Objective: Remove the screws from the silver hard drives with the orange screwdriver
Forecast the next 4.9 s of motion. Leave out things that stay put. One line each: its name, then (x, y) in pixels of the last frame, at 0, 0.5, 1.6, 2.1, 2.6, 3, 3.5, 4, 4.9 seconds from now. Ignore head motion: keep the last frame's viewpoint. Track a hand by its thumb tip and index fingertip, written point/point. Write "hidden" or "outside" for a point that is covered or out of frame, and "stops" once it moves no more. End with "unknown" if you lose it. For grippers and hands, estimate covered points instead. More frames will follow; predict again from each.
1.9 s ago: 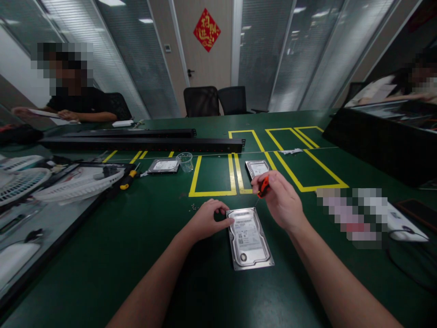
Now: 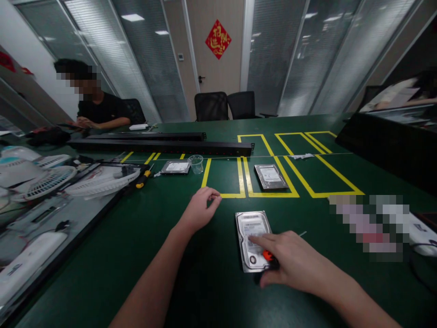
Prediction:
orange screwdriver: (272, 254) (269, 247) (277, 238) stops
silver hard drive: (255, 240) (254, 232) (254, 227) stops
left hand: (220, 197)/(220, 198) (199, 212)/(198, 210) (237, 227)/(240, 229) stops
right hand: (263, 285)/(248, 241) (262, 260)/(247, 232) (259, 241)/(259, 230) (258, 241)/(260, 233) stops

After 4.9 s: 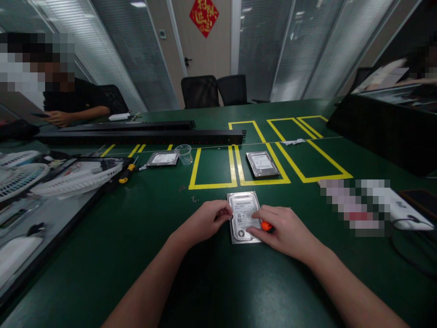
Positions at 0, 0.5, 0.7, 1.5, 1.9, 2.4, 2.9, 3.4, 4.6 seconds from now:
orange screwdriver: (267, 226) (267, 226) (268, 226) (270, 225) (289, 206) (243, 192) stops
right hand: (251, 229)/(254, 224) (251, 229)/(253, 223) (251, 229)/(253, 222) (252, 228)/(255, 221) (291, 199)/(275, 206) (242, 172)/(240, 193) stops

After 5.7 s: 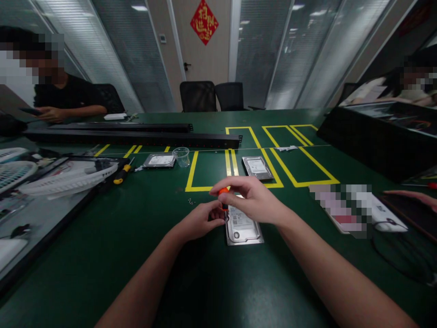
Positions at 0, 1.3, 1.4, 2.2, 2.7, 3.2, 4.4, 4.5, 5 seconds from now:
right hand: (218, 197)/(211, 195) (221, 193)/(216, 199) (220, 200)/(220, 198) (218, 199)/(225, 194) (219, 197)/(223, 195) (220, 194)/(220, 195) (224, 197)/(214, 202) (222, 199)/(217, 199) (224, 189)/(213, 198)

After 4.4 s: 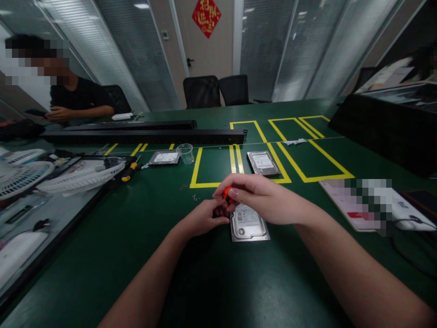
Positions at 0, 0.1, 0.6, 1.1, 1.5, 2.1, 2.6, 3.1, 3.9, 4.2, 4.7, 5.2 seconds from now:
orange screwdriver: (227, 196) (229, 195) (229, 195) (231, 197) (235, 193) (232, 194) (230, 193) (226, 195) (234, 191) (229, 194) (234, 190) (236, 190)
right hand: (227, 193)/(217, 198) (225, 195)/(220, 195) (227, 184)/(216, 193) (226, 188)/(217, 196) (221, 193)/(229, 190) (220, 199)/(227, 193) (222, 195)/(220, 194) (224, 188)/(213, 195) (221, 194)/(230, 191) (224, 189)/(216, 199) (221, 194)/(223, 194) (218, 192)/(225, 187)

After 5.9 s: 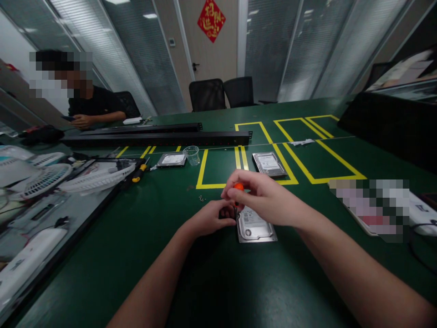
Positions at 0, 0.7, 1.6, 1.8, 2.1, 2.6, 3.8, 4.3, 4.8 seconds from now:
orange screwdriver: (238, 191) (236, 193) (249, 178) (283, 157) (293, 188) (291, 185) (280, 191) stops
left hand: (237, 223)/(235, 217) (237, 223)/(238, 215) (228, 214)/(231, 205) (205, 195)/(206, 194) (206, 201)/(205, 200) (210, 197)/(210, 200) (266, 211)/(266, 215) (266, 210)/(266, 215) (262, 203)/(262, 207)
right hand: (228, 192)/(227, 195) (232, 191)/(223, 197) (242, 190)/(238, 183) (274, 168)/(272, 161) (285, 192)/(287, 184) (283, 190)/(283, 182) (278, 196)/(277, 194) stops

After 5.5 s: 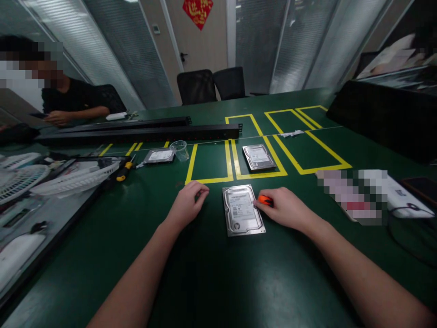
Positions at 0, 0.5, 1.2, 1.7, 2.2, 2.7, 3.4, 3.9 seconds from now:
orange screwdriver: (266, 200) (267, 202) (295, 180) (286, 185) stops
left hand: (207, 192)/(209, 193) (206, 192)/(208, 193) (220, 219)/(226, 197) (219, 221)/(231, 197) stops
right hand: (255, 202)/(264, 210) (255, 204)/(262, 210) (312, 169)/(291, 177) (301, 174)/(285, 186) (300, 175)/(285, 187) (298, 175)/(283, 187) stops

